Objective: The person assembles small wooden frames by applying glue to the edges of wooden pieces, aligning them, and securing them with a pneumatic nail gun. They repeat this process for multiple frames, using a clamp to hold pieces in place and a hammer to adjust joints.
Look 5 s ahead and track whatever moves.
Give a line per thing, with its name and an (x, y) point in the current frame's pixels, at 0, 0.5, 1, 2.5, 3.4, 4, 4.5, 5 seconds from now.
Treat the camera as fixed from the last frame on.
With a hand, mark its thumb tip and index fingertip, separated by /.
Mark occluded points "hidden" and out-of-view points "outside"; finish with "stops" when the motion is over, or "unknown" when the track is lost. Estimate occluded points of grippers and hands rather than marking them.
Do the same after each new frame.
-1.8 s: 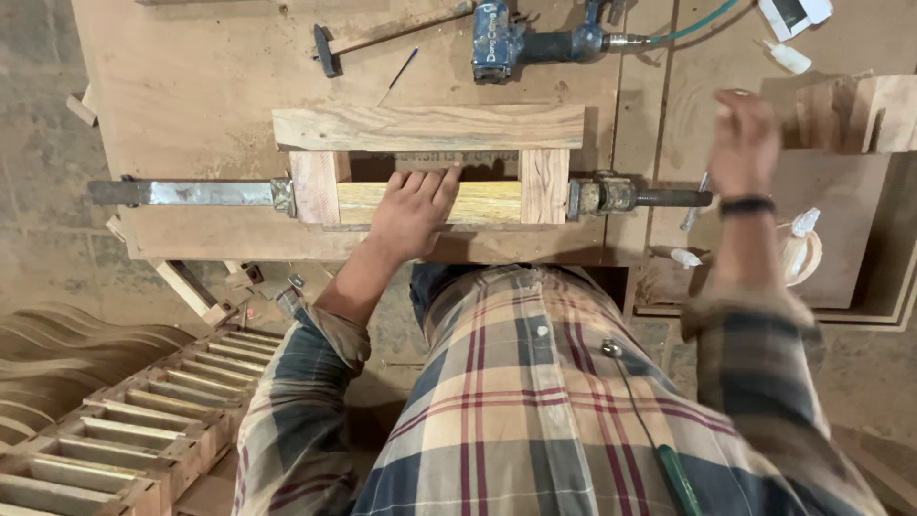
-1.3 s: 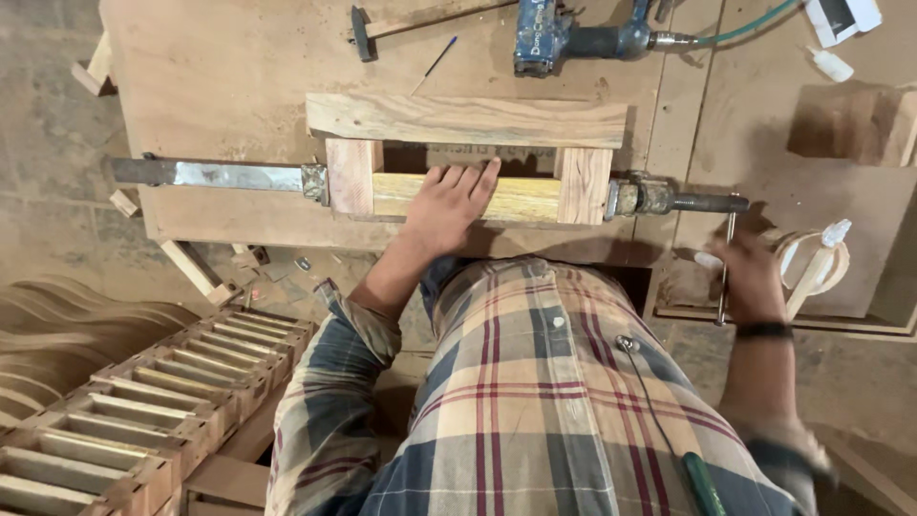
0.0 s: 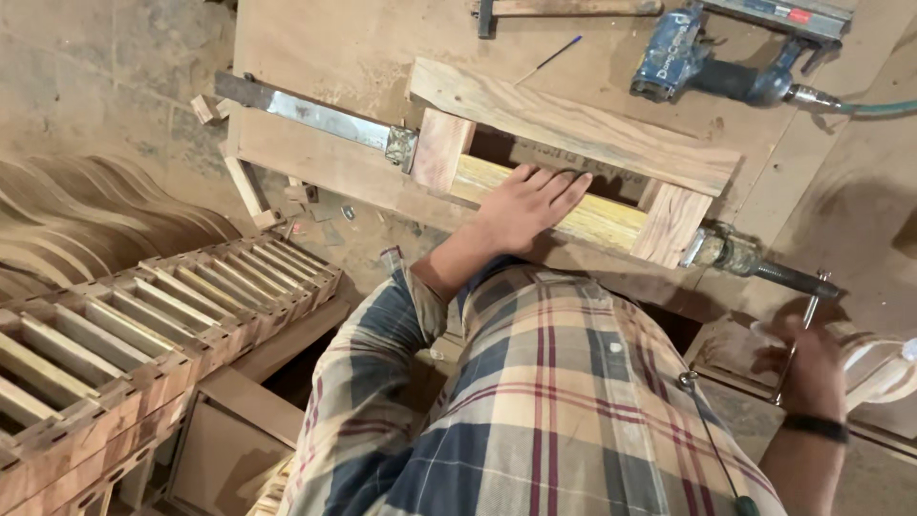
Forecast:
wooden frame (yellow slat with two end blocks): (556, 205) (558, 199) (548, 203) (564, 205) (551, 195) (531, 206) (532, 205) (524, 208)
hammer with wooden handle: (559, 7) (559, 7) (559, 7) (559, 7) (608, 150) (545, 227) (505, 200) (620, 321)
bar clamp's metal screw handle: (802, 330) (850, 348) (853, 268) hidden (809, 259) stops
left hand: (547, 228)/(588, 173) (548, 228)/(590, 184) (555, 242)/(583, 186) (562, 233)/(594, 183) (559, 217)/(586, 182) (452, 201)/(417, 124) (447, 196)/(399, 126) (434, 196)/(434, 159)
right hand: (795, 318)/(800, 313) outside/(915, 350) outside (883, 104)/(910, 77) (583, 199)/(588, 200) (561, 274)/(579, 263) (516, 240)/(531, 236) (590, 348)/(602, 342)

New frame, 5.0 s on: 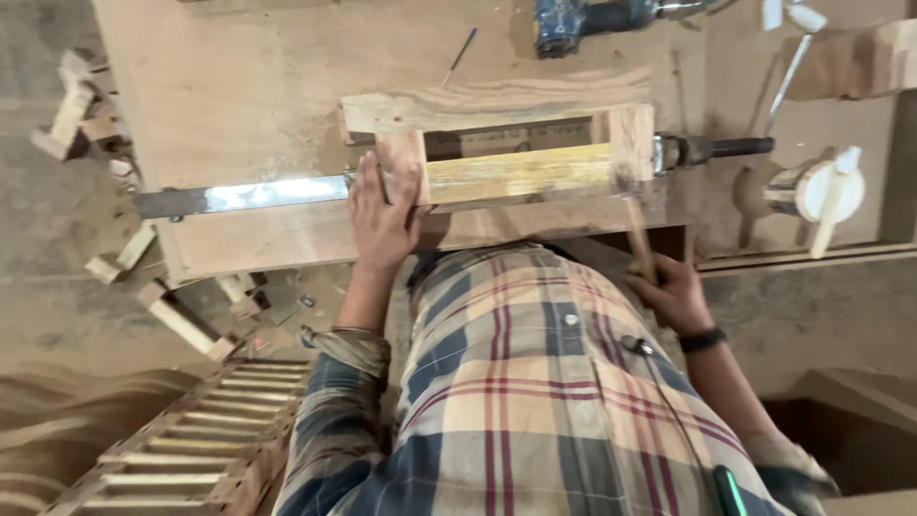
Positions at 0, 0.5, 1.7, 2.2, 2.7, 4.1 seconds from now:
wooden frame (yellow slat with two end blocks): (516, 171) (521, 170) (529, 165) (511, 161) (525, 158) (516, 148)
hammer with wooden handle: (639, 236) (710, 216) (481, 183) (527, 75) (498, 72) (514, 43)
blue pneumatic nail gun: (595, 17) (595, 17) (595, 17) (595, 17) (595, 17) (534, 114)
left hand: (425, 201)/(414, 164) (419, 200)/(423, 168) (435, 200)/(387, 151) (433, 200)/(394, 148) (439, 199)/(394, 145) (439, 187)/(400, 115)
right hand: (626, 276)/(631, 266) (674, 247)/(681, 246) (528, 210)/(540, 199) (577, 121)/(558, 95) (544, 88)/(521, 70) (548, 142)/(565, 137)

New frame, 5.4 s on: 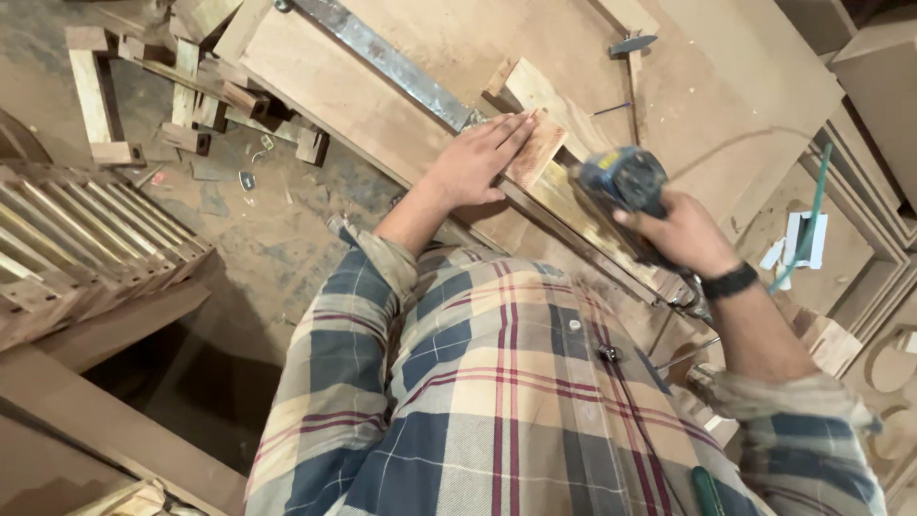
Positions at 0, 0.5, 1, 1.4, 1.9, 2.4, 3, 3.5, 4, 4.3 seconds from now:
wooden frame (yellow slat with two end blocks): (595, 215) (580, 227) (575, 229) (575, 230) (580, 230) (570, 224) (572, 226) (564, 216) stops
blue pneumatic nail gun: (633, 193) (687, 325) (675, 334) (682, 329) (692, 315) (685, 237) (700, 153) stops
bar clamp's metal screw handle: (751, 329) (751, 329) (751, 329) (751, 329) (751, 329) (740, 338) (728, 347) (735, 350) (785, 349) (736, 370)
left hand: (503, 199)/(529, 119) (500, 206)/(509, 126) (493, 201)/(506, 126) (493, 202)/(506, 126) (495, 203)/(508, 124) (494, 200)/(504, 126) (524, 219)/(537, 151) (623, 270)/(594, 243) (629, 251)/(597, 226) (627, 250)/(591, 223)
right hand: (624, 220)/(642, 227) (684, 337)/(686, 352) (673, 348)/(677, 366) (680, 344)/(684, 357) (690, 330)/(690, 341) (687, 250)/(726, 226) (709, 314)/(731, 318) (769, 308)/(762, 309) (825, 321)/(790, 314) (734, 417)/(698, 408)

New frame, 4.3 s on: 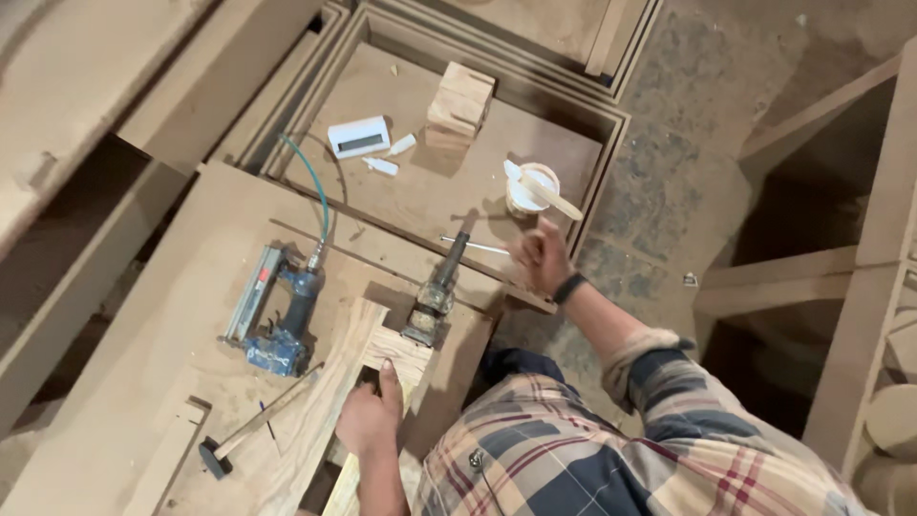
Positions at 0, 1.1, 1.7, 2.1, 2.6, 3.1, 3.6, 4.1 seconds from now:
wooden frame (yellow slat with two end blocks): (361, 444) (360, 439) (359, 445) (358, 451) (368, 448) (379, 452) (241, 482) outside
bar clamp's metal screw handle: (480, 245) (460, 235) (461, 239) (469, 236) (437, 223) (498, 262) stops
left hand: (388, 367)/(375, 387) (389, 364)/(377, 388) (390, 367)/(375, 386) (388, 368)/(373, 384) (410, 388)/(377, 381) (411, 445)/(367, 444) outside/(276, 477) outside
right hand: (532, 220)/(533, 250) (449, 210)/(455, 236) (500, 225)/(488, 241) (473, 197)/(455, 215) (448, 211)/(451, 238) (534, 280)/(541, 279) outside/(311, 460) (379, 487)/(337, 443)

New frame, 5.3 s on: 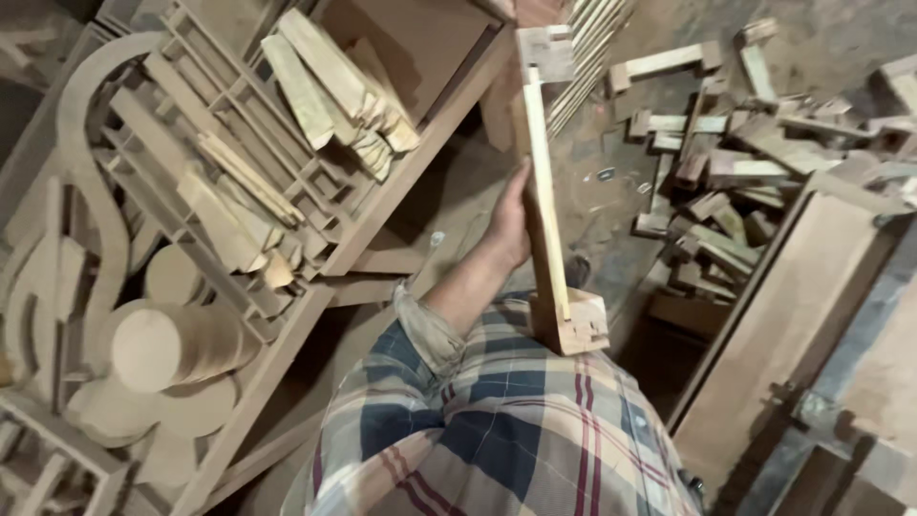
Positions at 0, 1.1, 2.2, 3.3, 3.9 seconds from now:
wooden frame (yellow slat with two end blocks): (547, 193) (825, 94) hidden hidden hidden
pair of slotted wooden blocks: outside outside outside outside (660, 475)
left hand: (523, 161)/(549, 179) (758, 135)/(760, 125) (692, 473)/(695, 470) (606, 409)/(623, 415) (623, 431)/(685, 464)
right hand: (832, 461)/(869, 469) (560, 404)/(560, 403) outside outside (585, 471)/(593, 502)

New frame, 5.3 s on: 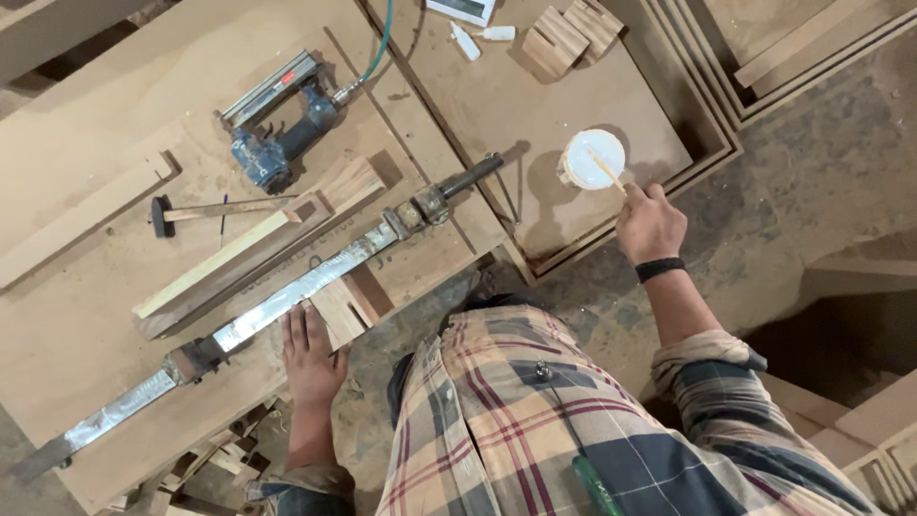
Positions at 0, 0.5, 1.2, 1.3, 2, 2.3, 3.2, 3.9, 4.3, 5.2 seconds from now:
wooden glue stick: (613, 178) (584, 214) (368, 380) (350, 379) (333, 364) (352, 397) (332, 359) (331, 384) (363, 402) (388, 328)
pair of slotted wooden blocks: (344, 308) (338, 313) (324, 323) stops
left hand: (347, 341)/(308, 307) (353, 339)/(311, 306) (313, 312)/(294, 275) (313, 316)/(296, 278) (312, 314)/(293, 278) (313, 313)/(294, 281) (316, 313)/(293, 281) (315, 313)/(295, 282) (311, 316)/(292, 282) (336, 306)/(300, 272)
right hand: (625, 206)/(622, 194) (603, 238)/(596, 231) (375, 411)/(374, 389) (360, 416)/(359, 393) (347, 415)/(342, 384) (361, 435)/(353, 408) (346, 411)/(340, 380) (345, 436)/(334, 404) (374, 442)/(368, 415) (396, 368)/(390, 346)

